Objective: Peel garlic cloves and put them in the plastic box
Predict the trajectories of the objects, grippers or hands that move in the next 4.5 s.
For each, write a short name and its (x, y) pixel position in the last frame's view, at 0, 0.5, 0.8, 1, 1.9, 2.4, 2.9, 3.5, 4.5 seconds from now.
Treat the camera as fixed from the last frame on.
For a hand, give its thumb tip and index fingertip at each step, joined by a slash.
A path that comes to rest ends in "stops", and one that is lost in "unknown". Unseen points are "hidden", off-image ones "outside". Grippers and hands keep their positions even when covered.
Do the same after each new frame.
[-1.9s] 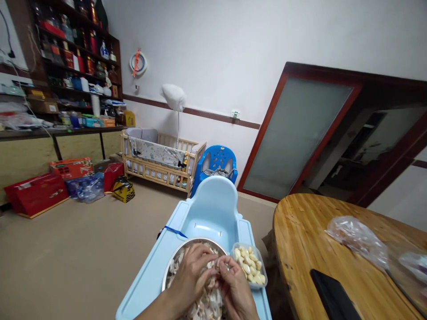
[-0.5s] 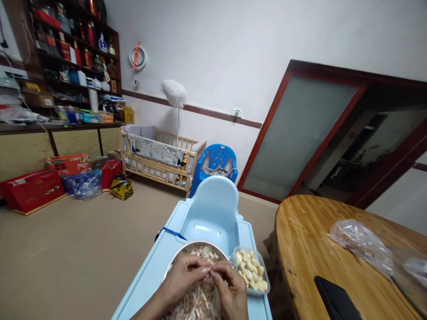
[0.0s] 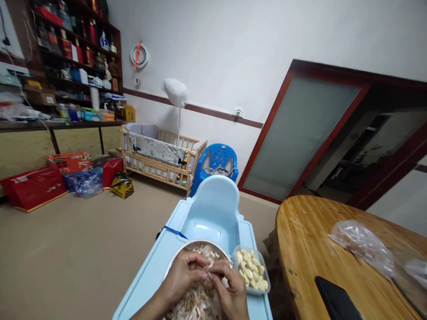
garlic clove: (207, 269) (208, 269) (209, 270) (210, 265) (200, 257) (207, 264) (208, 265) (205, 264) (208, 267)
left hand: (211, 276)/(210, 265) (209, 279)/(215, 266) (209, 276)/(217, 269) (209, 273)/(215, 263) (205, 259)/(207, 252) (209, 273)/(210, 260) (204, 275)/(213, 254) (205, 273)/(209, 261) (211, 269)/(215, 265)
right hand: (211, 272)/(208, 275) (213, 271)/(211, 279) (215, 270)/(212, 278) (215, 267)/(211, 273) (215, 275)/(211, 283) (212, 266)/(207, 267) (212, 265)/(211, 271) (213, 274)/(212, 283) (215, 268)/(210, 272)

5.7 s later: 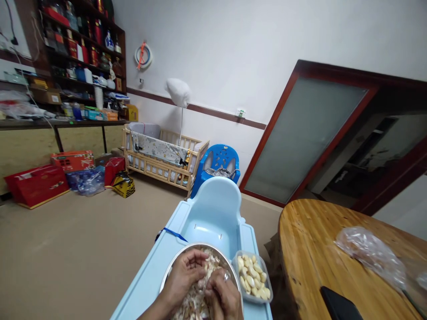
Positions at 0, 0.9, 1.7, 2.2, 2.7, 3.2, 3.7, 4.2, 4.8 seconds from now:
garlic clove: (204, 267) (203, 277) (205, 279) (207, 269) (204, 268) (205, 268) (205, 266) (209, 271) (209, 268)
left hand: (208, 270)/(208, 258) (200, 283)/(210, 265) (206, 274)/(216, 263) (202, 272)/(211, 259) (203, 268)/(205, 253) (204, 267)/(207, 254) (207, 261)/(207, 254) (211, 268)/(211, 259) (211, 267)/(210, 258)
right hand: (211, 286)/(209, 297) (206, 278)/(206, 281) (208, 277)/(209, 287) (210, 273)/(208, 278) (207, 273)/(204, 276) (209, 275)/(206, 280) (209, 283)/(203, 286) (213, 276)/(210, 282) (215, 280)/(210, 289)

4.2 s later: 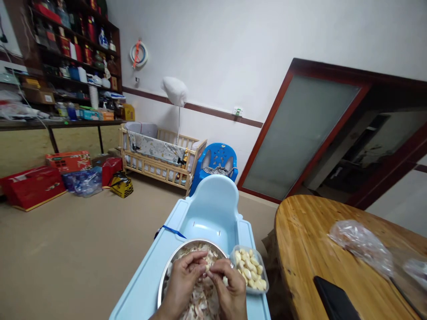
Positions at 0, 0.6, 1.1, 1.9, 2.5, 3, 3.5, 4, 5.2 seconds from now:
garlic clove: (207, 264) (207, 262) (208, 264) (207, 269) (207, 267) (214, 264) (211, 265) (217, 262) (215, 268)
left hand: (209, 262)/(209, 253) (209, 260)/(208, 252) (204, 265)/(208, 252) (203, 262)/(204, 270) (204, 257)/(202, 265) (206, 262)/(210, 276) (206, 264)/(216, 264) (206, 268)/(220, 261) (209, 267)/(217, 272)
right hand: (211, 269)/(208, 275) (213, 273)/(209, 282) (211, 272)/(207, 262) (208, 272)/(204, 270) (207, 269)/(205, 264) (218, 260)/(217, 263) (212, 266)/(208, 267) (217, 259)/(215, 266) (216, 267)/(215, 268)

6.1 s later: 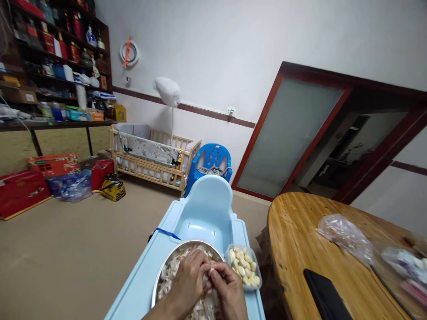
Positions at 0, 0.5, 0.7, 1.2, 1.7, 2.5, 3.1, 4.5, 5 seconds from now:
garlic clove: (211, 266) (214, 263) (220, 261) (214, 267) (214, 268) (223, 263) (216, 267) (221, 262) (215, 265)
left hand: (204, 260)/(208, 273) (200, 258)/(205, 270) (199, 260)/(204, 272) (208, 268)/(216, 275) (209, 265)/(212, 275) (211, 267)/(214, 276) (208, 267)/(218, 269) (204, 270)/(218, 264) (206, 268)/(216, 272)
right hand: (210, 268)/(208, 269) (217, 265)/(213, 258) (221, 263)/(218, 255) (214, 268)/(211, 261) (214, 269)/(210, 263) (226, 263)/(223, 254) (219, 266)/(215, 262) (223, 261)/(222, 252) (217, 266)/(216, 257)

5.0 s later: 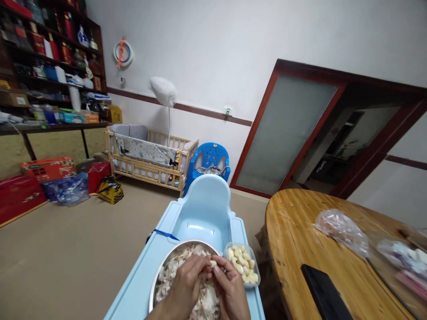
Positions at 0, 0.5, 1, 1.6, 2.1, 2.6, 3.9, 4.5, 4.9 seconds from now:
garlic clove: (213, 264) (210, 269) (206, 266) (205, 268) (209, 264) (200, 263) (204, 269) (201, 262) (197, 255)
left hand: (203, 267)/(214, 271) (206, 270)/(218, 265) (204, 267)/(212, 265) (204, 270)/(208, 272) (202, 270)/(212, 268) (200, 263)/(205, 262) (201, 273)/(211, 268) (205, 265)/(206, 260) (199, 251)/(200, 249)
right hand: (214, 265)/(213, 257) (213, 266)/(213, 257) (211, 267)/(207, 264) (210, 274)/(204, 267) (213, 272)/(207, 272) (210, 267)/(206, 273) (211, 268)/(207, 275) (212, 274)/(205, 278) (206, 271)/(198, 274)

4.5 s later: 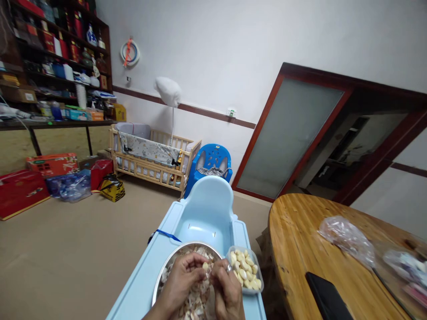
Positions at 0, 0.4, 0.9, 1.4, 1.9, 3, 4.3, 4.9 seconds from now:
left hand: (210, 269)/(210, 264) (203, 254)/(204, 252) (210, 265)/(213, 257) (210, 259)/(216, 266) (211, 261)/(212, 279) (212, 261)/(214, 265) (203, 271)/(212, 263) (205, 264)/(208, 254)
right hand: (216, 279)/(209, 282) (210, 275)/(202, 278) (210, 270)/(205, 273) (212, 268)/(207, 268) (215, 267)/(211, 274) (213, 265)/(210, 271) (211, 264)/(206, 266) (211, 265)/(210, 265)

